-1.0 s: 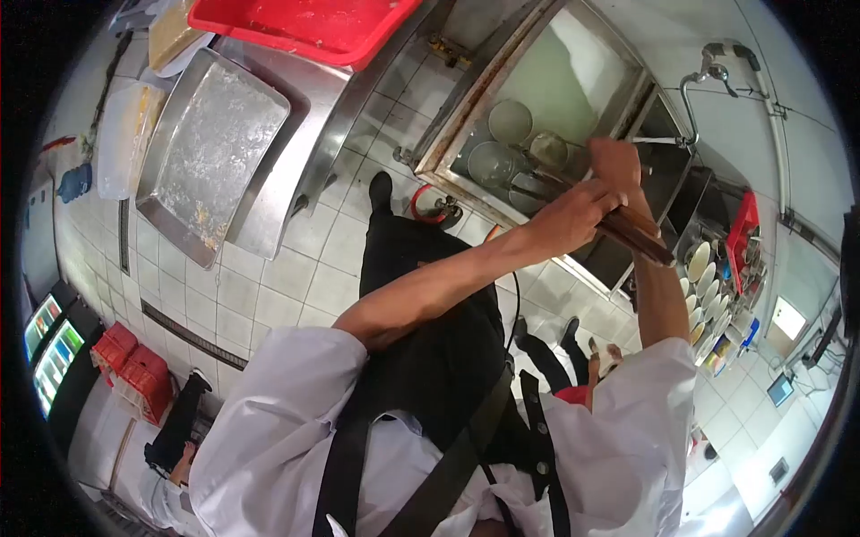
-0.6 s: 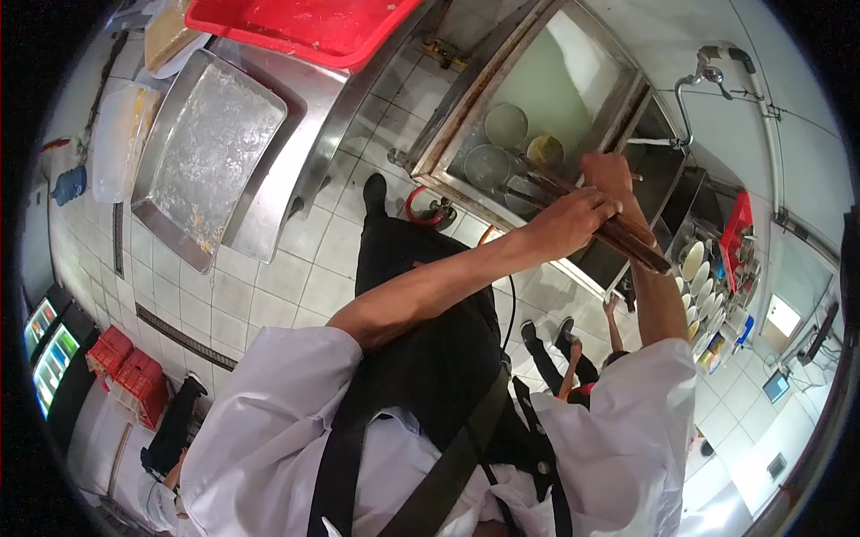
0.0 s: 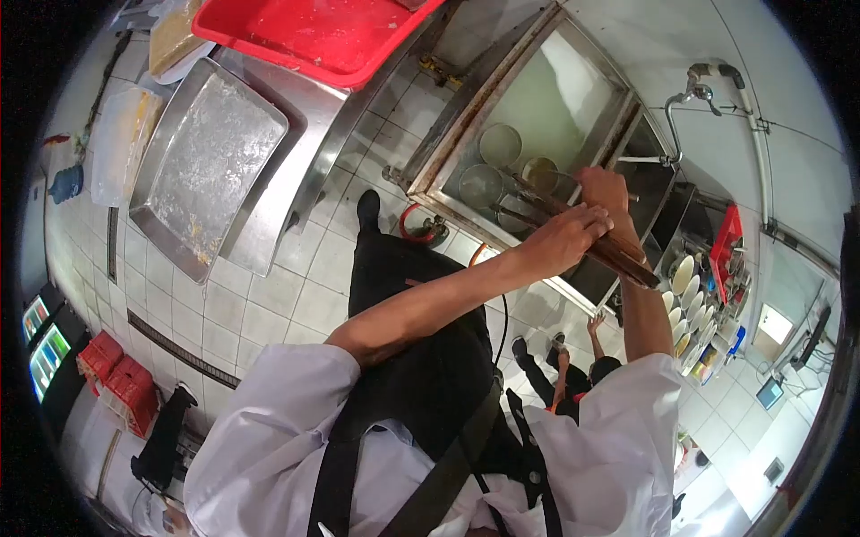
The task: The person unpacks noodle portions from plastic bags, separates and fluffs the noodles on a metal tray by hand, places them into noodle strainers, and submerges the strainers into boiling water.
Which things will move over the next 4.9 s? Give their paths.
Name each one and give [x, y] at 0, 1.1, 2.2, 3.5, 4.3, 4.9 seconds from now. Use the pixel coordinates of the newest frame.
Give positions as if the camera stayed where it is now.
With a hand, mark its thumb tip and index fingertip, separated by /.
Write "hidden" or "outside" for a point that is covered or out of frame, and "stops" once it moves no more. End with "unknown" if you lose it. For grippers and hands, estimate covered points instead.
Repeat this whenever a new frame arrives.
thin metal tongs: [567, 176] [566, 185] [597, 163] [526, 153] [530, 157] [531, 144]
left hand: [582, 248]/[609, 223] [585, 239]/[607, 222] [579, 250]/[595, 228] [572, 252]/[585, 230] [575, 252]/[580, 240] [567, 252]/[573, 234]
right hand: [586, 188]/[588, 189] [584, 191]/[588, 192] [606, 158]/[609, 160] [551, 149]/[553, 152] [549, 153]/[553, 156] [548, 149]/[549, 150]

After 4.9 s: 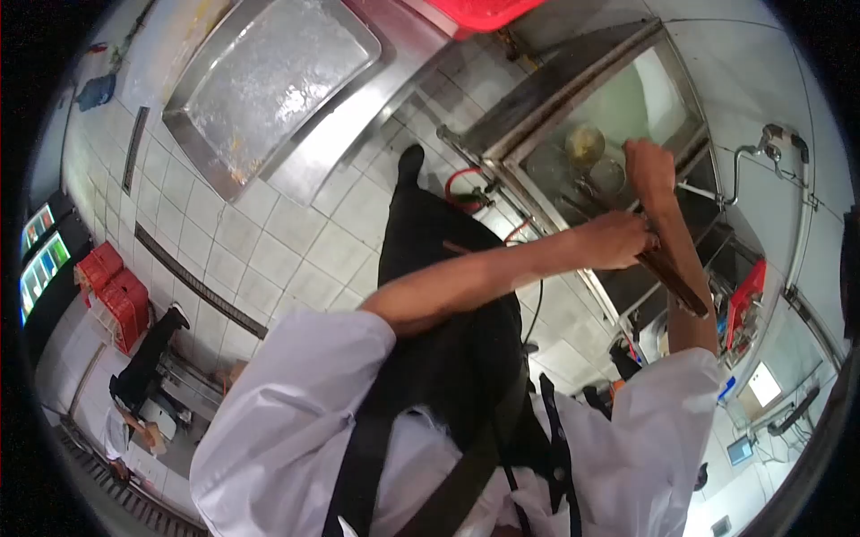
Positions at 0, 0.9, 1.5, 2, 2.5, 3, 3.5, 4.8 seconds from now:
bunch of wooden-handled noodle strainers: [598, 200] [593, 205] [613, 192] [614, 202] [628, 219] [622, 194] stops
thin metal tongs: [615, 146] [614, 156] hidden hidden [652, 312] hidden hidden hidden
translucent plastic container lid: [164, 48] [164, 48] [164, 48] [164, 48] [164, 48] [164, 48] [181, 40] [111, 125]
left hand: [631, 260]/[640, 245] [632, 261]/[646, 252] [676, 244]/[670, 234] [676, 251]/[667, 247] [669, 286]/[694, 253] [230, 67]/[220, 60] [145, 84]/[137, 102] [89, 186]/[91, 183]
right hand: [631, 157]/[630, 157] [632, 166]/[632, 166] [626, 245]/[624, 247] [614, 241]/[613, 240] [653, 322]/[656, 313] [607, 314]/[608, 309] [321, 112]/[321, 96] [178, 2]/outside

